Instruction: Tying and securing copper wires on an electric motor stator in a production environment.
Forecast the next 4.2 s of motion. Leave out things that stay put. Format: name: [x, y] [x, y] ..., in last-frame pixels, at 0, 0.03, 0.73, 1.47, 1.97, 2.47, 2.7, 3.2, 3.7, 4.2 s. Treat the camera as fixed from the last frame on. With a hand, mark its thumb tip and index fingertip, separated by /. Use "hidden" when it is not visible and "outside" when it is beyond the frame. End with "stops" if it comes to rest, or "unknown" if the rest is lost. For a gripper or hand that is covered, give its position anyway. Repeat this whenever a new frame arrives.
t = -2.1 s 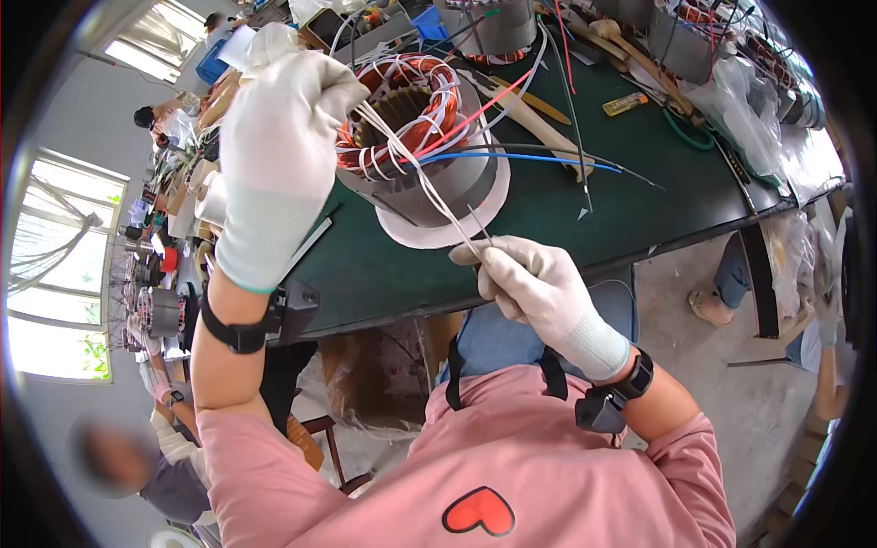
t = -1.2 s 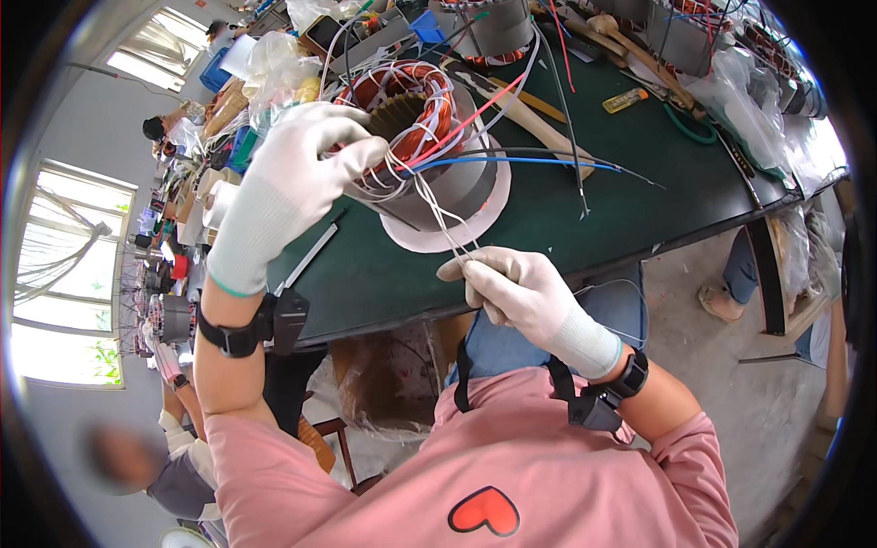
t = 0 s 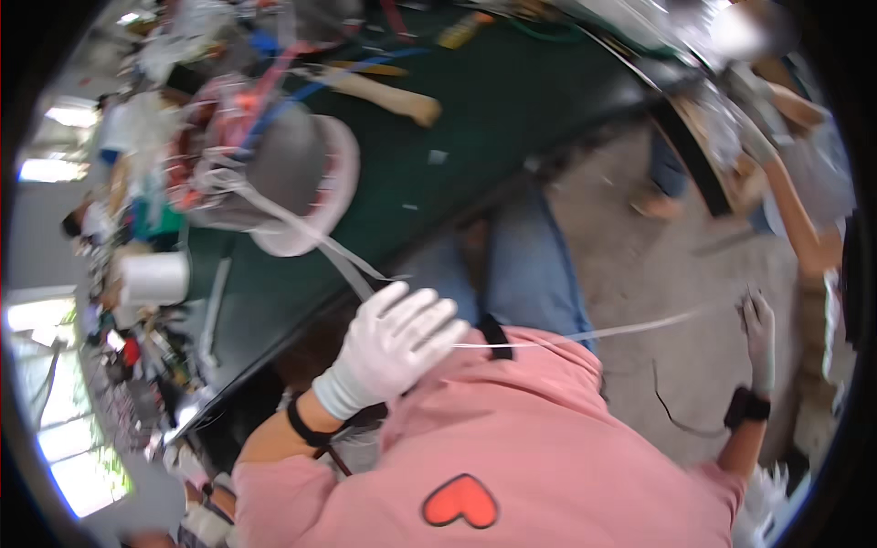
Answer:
motor stator with copper windings and lead wires: [260, 158] [260, 158] [253, 154] [267, 152] [266, 160] [235, 158] [235, 158] [235, 158] [254, 152] [213, 166]
white binding cord: [349, 260] [341, 253] [267, 198] [317, 191] [431, 221] [526, 333] [506, 344] [352, 282] [324, 249] [259, 225]
metal lacing needle: [400, 245] [395, 243] [309, 196] hidden hidden hidden hidden hidden [426, 251] [287, 205]
left hand: [421, 340]/[432, 322] [408, 331]/[420, 311] [214, 208]/[209, 187] [226, 206]/[202, 155] [221, 209]/[222, 167] [432, 328]/[435, 324] [356, 317]/[357, 306] [460, 323]/[472, 306] [227, 211]/[200, 163] [220, 230]/[212, 220]
right hand: [748, 294]/[743, 296] [737, 295]/[732, 297] [332, 222]/[321, 218] [395, 228]/[389, 249] [721, 294]/[718, 301] [809, 361]/[807, 351] unknown

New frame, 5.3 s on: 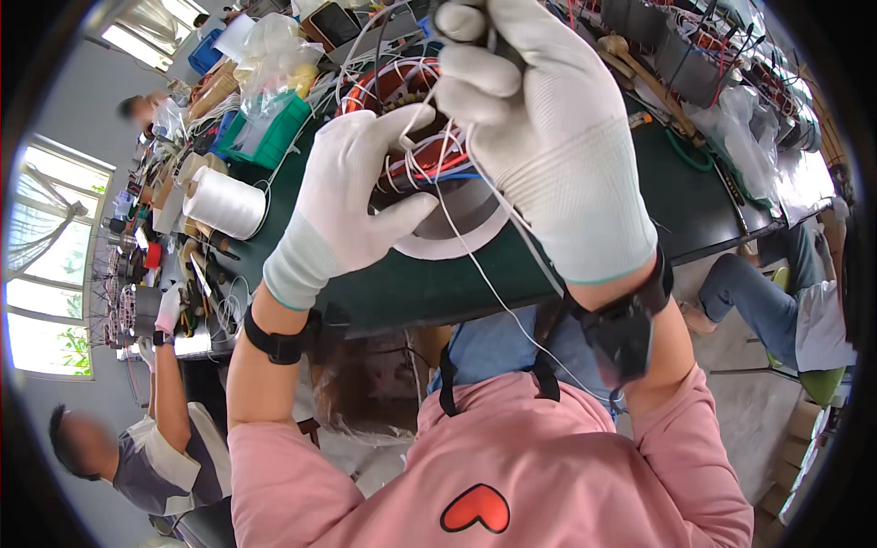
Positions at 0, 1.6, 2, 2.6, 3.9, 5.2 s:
white binding cord: [466, 244] [521, 237] [559, 264] [477, 236] [446, 222] [443, 224]
left hand: [417, 198]/[420, 122] [431, 174]/[420, 155] [421, 178]/[414, 145] [424, 184]/[415, 149] [399, 126]/[420, 124] [429, 194]/[433, 169]
right hand: outside [623, 348]/[592, 330] [747, 354]/[742, 339] [529, 314]/[509, 306] [482, 263]/[453, 297] [488, 262]/[460, 282]

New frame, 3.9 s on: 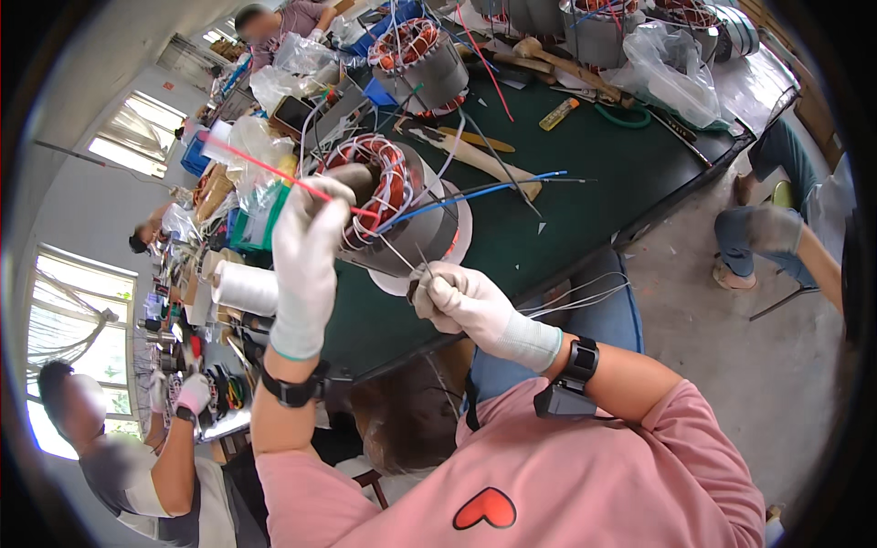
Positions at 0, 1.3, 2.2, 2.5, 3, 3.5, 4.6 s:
white binding cord: [400, 256] [402, 258] [398, 256] [402, 256] [402, 252] [400, 259] [417, 246]
metal lacing needle: [422, 258] [434, 257] [435, 272] [440, 270] [442, 262] [440, 274] hidden
left hand: [339, 200]/[354, 193] [384, 239]/[380, 220] [379, 230]/[379, 213] [330, 189]/[332, 179] [224, 119]/[230, 112] [210, 118]/[234, 118] [372, 232]/[361, 214]
right hand: [432, 279]/[425, 313] [441, 278]/[430, 300] [438, 286]/[428, 309] [441, 291]/[434, 312] [442, 283]/[442, 308] [443, 292]/[436, 313] [485, 269]/[463, 285]

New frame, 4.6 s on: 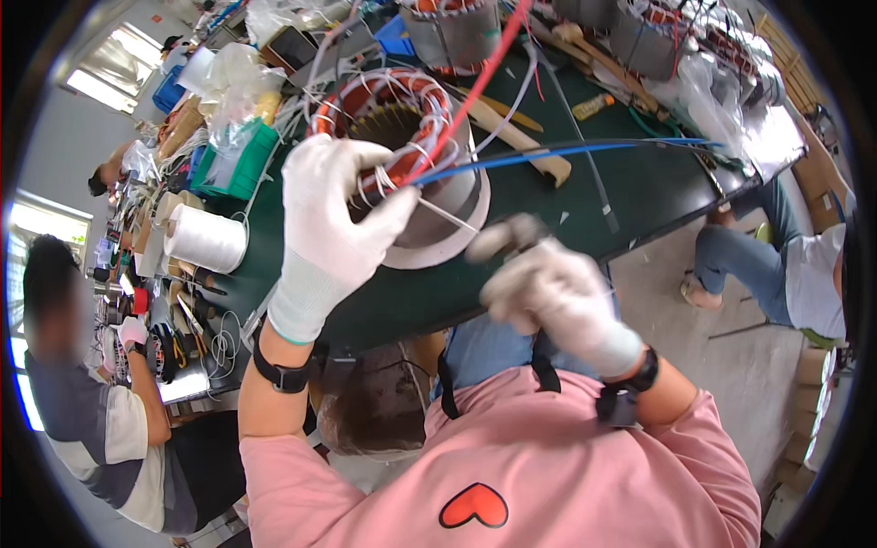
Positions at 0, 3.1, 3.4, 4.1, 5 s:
motor stator with copper windings and lead wires: [397, 153] [369, 161] [412, 152] [408, 150] [432, 152]
white binding cord: [449, 218] [627, 309] [471, 241] [443, 244] [556, 252]
metal lacing needle: hidden hidden [543, 267] [505, 239] [685, 296]
left hand: [389, 190]/[380, 164] [358, 286]/[365, 259] [405, 202]/[399, 148] [415, 188]/[394, 173] [446, 192]/[443, 159]
right hand: [535, 261]/[496, 273] [398, 263]/[395, 254] [509, 330]/[516, 307] [494, 269]/[481, 294] [708, 295]/[693, 307]

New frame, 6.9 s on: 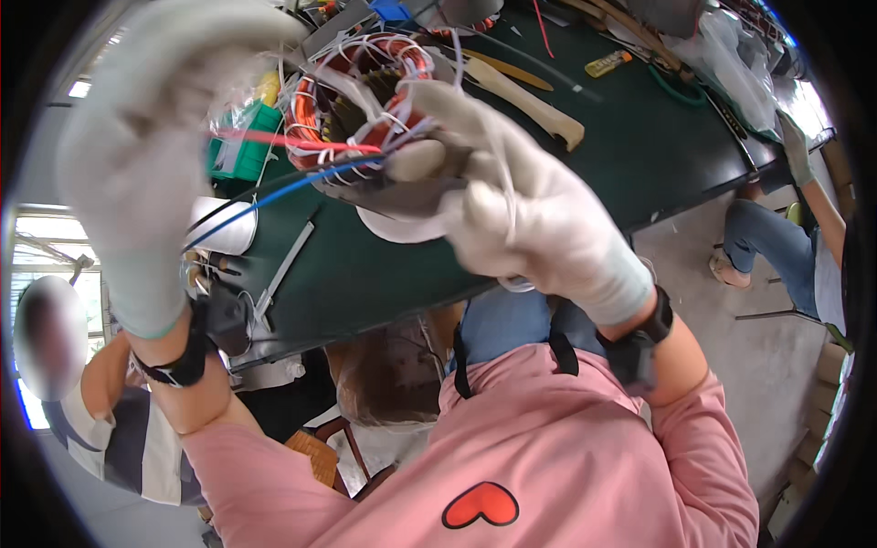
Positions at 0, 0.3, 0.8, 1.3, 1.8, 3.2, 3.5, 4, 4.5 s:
motor stator with copper windings and lead wires: [377, 123] [391, 139] [406, 130] [400, 127] [372, 110] [370, 139] [366, 131] [366, 131] [397, 122]
white binding cord: [500, 171] [545, 227] [450, 182] [542, 257] [400, 158] [527, 202] [519, 195] [483, 182] [415, 161]
left hand: [296, 73]/[332, 42] [382, 161]/[397, 147] [389, 159]/[405, 143] [379, 141]/[396, 128] [422, 278]/[451, 253] [359, 177]/[334, 144] [535, 404]/[549, 394] [414, 122]/[411, 119] [364, 128]/[384, 97]
right hand: [489, 229]/[438, 212] [777, 363]/[779, 344] [537, 261]/[520, 259] [734, 390]/[737, 388] [445, 179]/[425, 226] [680, 249]/[670, 225] [707, 224]/[686, 215] [462, 180]/[417, 192] [460, 175]/[416, 216]

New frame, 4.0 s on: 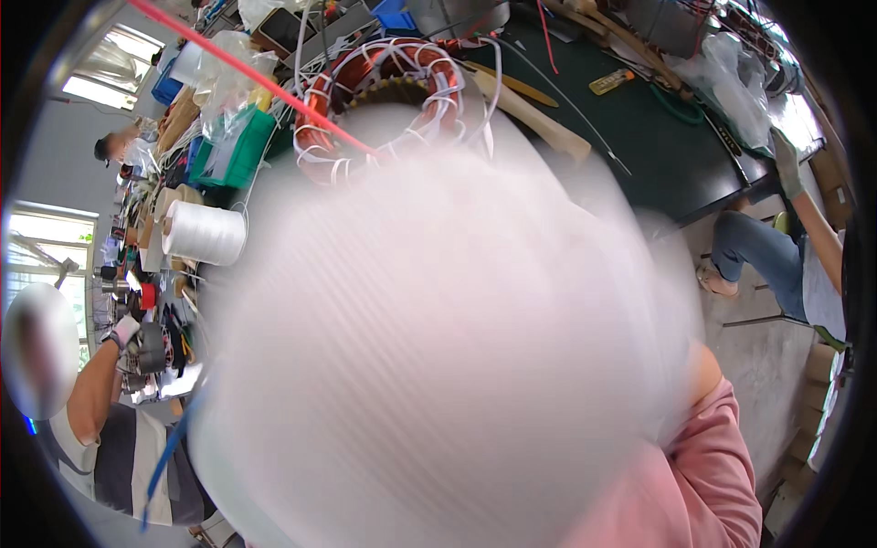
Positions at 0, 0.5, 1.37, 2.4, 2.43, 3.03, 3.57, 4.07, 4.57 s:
motor stator with copper windings and lead wires: [391, 110] [430, 129] [431, 133] [448, 138] [445, 139] [443, 141] [446, 141] [436, 142] [436, 142]
white binding cord: [507, 197] [458, 170] [574, 242] [508, 230] [507, 229] [498, 242] [562, 277] [541, 259] [597, 253]
left hand: [467, 132]/[459, 129] [399, 133]/[419, 105] [434, 159]/[458, 144] [428, 183]/[455, 169] [430, 184]/[457, 168] [425, 187]/[458, 168] [434, 184]/[458, 162] [351, 102]/[349, 89] [451, 222]/[481, 156]
right hand: [503, 193]/[453, 201] [503, 188]/[454, 225] [747, 374]/[757, 357] [602, 269]/[571, 265] [550, 243]/[519, 248] [555, 241]/[521, 247] [726, 382]/[721, 389] [697, 350]/[690, 357] [727, 362]/[717, 363]

